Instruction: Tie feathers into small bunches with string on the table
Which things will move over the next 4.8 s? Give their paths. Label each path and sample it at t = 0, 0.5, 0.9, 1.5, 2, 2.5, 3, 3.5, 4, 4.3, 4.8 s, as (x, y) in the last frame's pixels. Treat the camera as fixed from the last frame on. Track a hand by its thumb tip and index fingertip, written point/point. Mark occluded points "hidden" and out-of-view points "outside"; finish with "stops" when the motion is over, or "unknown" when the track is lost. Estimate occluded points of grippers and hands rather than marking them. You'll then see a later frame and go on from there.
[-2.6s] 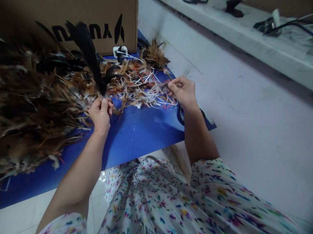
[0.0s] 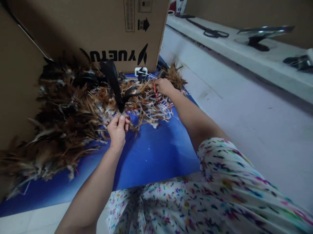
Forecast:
black feather bunch: (115, 88) (118, 91) (119, 92) (118, 91) (126, 90) (145, 93) (138, 95) (133, 94) stops
short red string: (156, 92) (156, 88) (166, 78) (159, 95) (143, 121) (147, 128) (145, 128) (143, 129) (143, 131) (142, 132) (140, 131)
left hand: (126, 114)/(127, 118) (126, 114)/(128, 119) (127, 115)/(128, 120) (128, 115)/(129, 118) (136, 119)/(136, 122) (147, 128)/(145, 129) (143, 120)/(141, 126) (138, 117)/(137, 124) stops
right hand: (157, 87)/(153, 87) (161, 81)/(159, 81) (163, 75)/(166, 78) (164, 89)/(161, 93) (151, 116)/(148, 121) (146, 134)/(146, 141) (146, 135)/(147, 141) (147, 137)/(147, 143) (146, 141)/(147, 147) (146, 144)/(147, 149) (147, 145)/(142, 141)

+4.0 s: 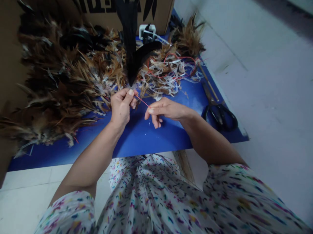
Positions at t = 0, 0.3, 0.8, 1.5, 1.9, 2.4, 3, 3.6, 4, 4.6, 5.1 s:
black feather bunch: (131, 49) (132, 52) (132, 50) (144, 53) (149, 56) (158, 64) (160, 67) (163, 72) (181, 77) (174, 72) (156, 65)
short red string: (143, 101) (142, 103) (140, 102) (144, 105) (145, 101) (145, 100) (147, 100) (146, 99) (145, 96) (143, 94) (140, 95)
left hand: (137, 85)/(136, 95) (137, 85)/(136, 95) (137, 84)/(135, 95) (140, 89)/(140, 96) (147, 93)/(144, 101) (148, 95)/(143, 105) (150, 97)/(145, 106) (142, 98)/(143, 104) (143, 102)/(146, 103) (144, 96)/(144, 103) (138, 94)/(142, 98)
right hand: (146, 112)/(147, 120) (146, 115)/(147, 122) (147, 118)/(142, 115) (139, 103)/(143, 107) (144, 99)/(148, 103) (144, 104)/(147, 106) (145, 102)/(148, 107) (149, 101)/(147, 104) (149, 96)/(149, 103) (149, 94)/(150, 94) (140, 94)/(142, 97)

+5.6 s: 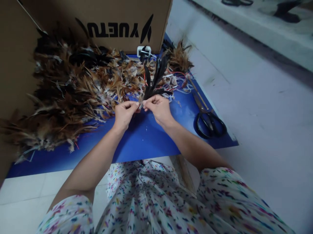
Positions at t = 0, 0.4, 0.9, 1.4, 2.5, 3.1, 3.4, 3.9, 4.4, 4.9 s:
black feather bunch: (154, 83) (152, 84) (151, 89) (150, 92) (148, 94) (147, 96) (145, 96) (142, 99) stops
short red string: (141, 104) (142, 104) (142, 105) (143, 107) (143, 106) (142, 107) (142, 108) (142, 111) stops
left hand: (140, 102)/(139, 106) (141, 106)/(139, 103) (143, 103)/(138, 106) (144, 102)/(139, 106) (145, 105)/(136, 102) (146, 105)/(140, 104) (145, 107)/(140, 105) (145, 111)/(139, 108) (147, 112)/(139, 109) (147, 113)/(140, 109)
right hand: (140, 101)/(147, 103) (141, 102)/(149, 104) (140, 106)/(148, 105) (141, 107)/(146, 107) (141, 104)/(145, 105) (141, 104)/(144, 106) (143, 106)/(143, 108) (141, 112)/(144, 105) (142, 113)/(143, 108) (142, 112)/(145, 110)

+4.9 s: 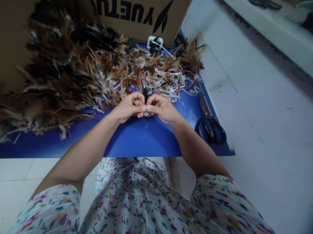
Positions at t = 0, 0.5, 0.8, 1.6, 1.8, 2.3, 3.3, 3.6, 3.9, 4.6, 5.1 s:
black feather bunch: (145, 94) (139, 90) (140, 90) (142, 91) (142, 92) (142, 91) (143, 90) (142, 90) (142, 90) (142, 92) (144, 89)
short red string: (147, 107) (147, 102) (147, 102) (146, 101) (146, 101) (146, 100) (146, 100) (146, 101) (145, 104) stops
left hand: (151, 109)/(143, 103) (152, 104)/(146, 99) (152, 104)/(145, 100) (151, 99)/(142, 101) (152, 99)/(142, 100) (150, 98)/(142, 99) (151, 100)/(143, 99) (151, 100)/(143, 99) (150, 102)/(141, 97) (148, 107)/(140, 100) (148, 108)/(140, 99)
right hand: (145, 107)/(148, 105) (146, 101)/(149, 102) (146, 100)/(149, 101) (145, 98)/(149, 101) (146, 98)/(149, 101) (148, 98)/(147, 99) (146, 100)/(148, 102) (146, 101)/(148, 102) (146, 104)/(146, 104) (142, 106)/(144, 107) (143, 104)/(146, 105)

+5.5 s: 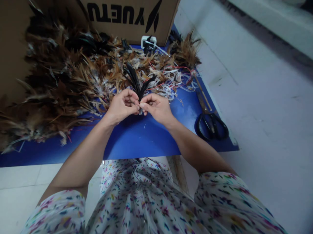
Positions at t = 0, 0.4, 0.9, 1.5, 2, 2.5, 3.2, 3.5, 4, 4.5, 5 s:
black feather bunch: (137, 84) (137, 78) (139, 83) (142, 87) (139, 89) (139, 90) (138, 93) (139, 92) (139, 91) (141, 93) (143, 93)
left hand: (144, 109)/(136, 100) (144, 108)/(139, 99) (140, 105)/(143, 103) (141, 106)/(143, 105) (140, 105)/(141, 106) (145, 103)/(140, 107) (146, 104)/(142, 107) (143, 102)/(140, 105) (142, 102)/(141, 104) (141, 102)/(140, 105) (144, 101)/(141, 104)

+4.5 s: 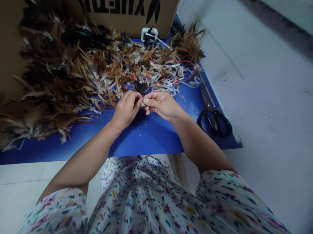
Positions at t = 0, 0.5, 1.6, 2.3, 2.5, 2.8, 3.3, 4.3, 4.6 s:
black feather bunch: (141, 88) (143, 88) (144, 86) (139, 88) (141, 88) (142, 87) (145, 85) (152, 87) (150, 87)
short red string: (143, 101) (143, 100) (142, 100) (141, 100) (141, 99) (141, 97) stops
left hand: (141, 99)/(141, 101) (145, 97)/(141, 100) (141, 100)/(141, 102) (137, 101)/(138, 103) (138, 100)/(139, 102) (137, 98)/(138, 100) (134, 96)/(134, 97) (129, 96)/(130, 96) (130, 96)/(131, 96)
right hand: (140, 101)/(144, 102) (141, 101)/(145, 103) (140, 100)/(144, 102) (137, 98)/(142, 102) (140, 96)/(143, 101) (144, 93)/(144, 99) (148, 89)/(146, 96) (145, 91)/(145, 98) (145, 93)/(146, 97)

